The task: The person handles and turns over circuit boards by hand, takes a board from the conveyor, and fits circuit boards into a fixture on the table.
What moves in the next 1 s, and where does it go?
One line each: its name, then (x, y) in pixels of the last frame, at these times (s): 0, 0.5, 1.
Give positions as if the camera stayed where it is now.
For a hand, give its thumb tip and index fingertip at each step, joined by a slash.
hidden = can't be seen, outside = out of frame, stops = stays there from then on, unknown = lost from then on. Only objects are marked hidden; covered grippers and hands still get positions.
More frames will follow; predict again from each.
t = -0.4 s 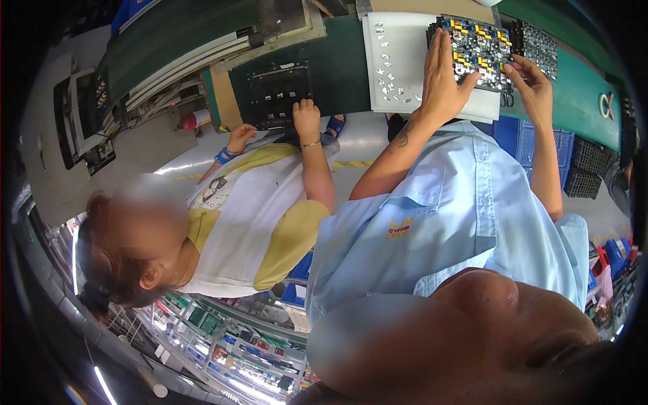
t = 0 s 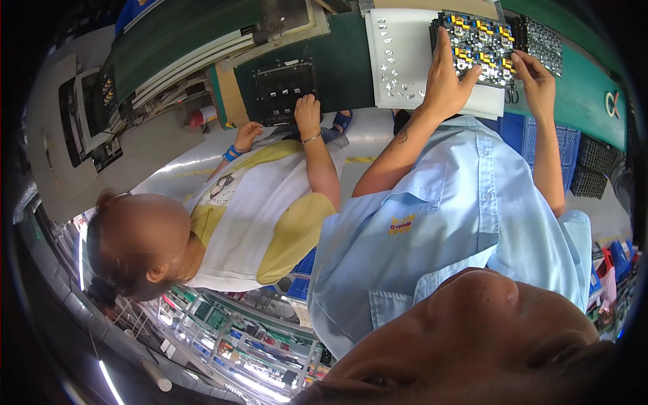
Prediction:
left hand: (477, 73)/(439, 32) (479, 76)/(440, 34) (485, 80)/(450, 39)

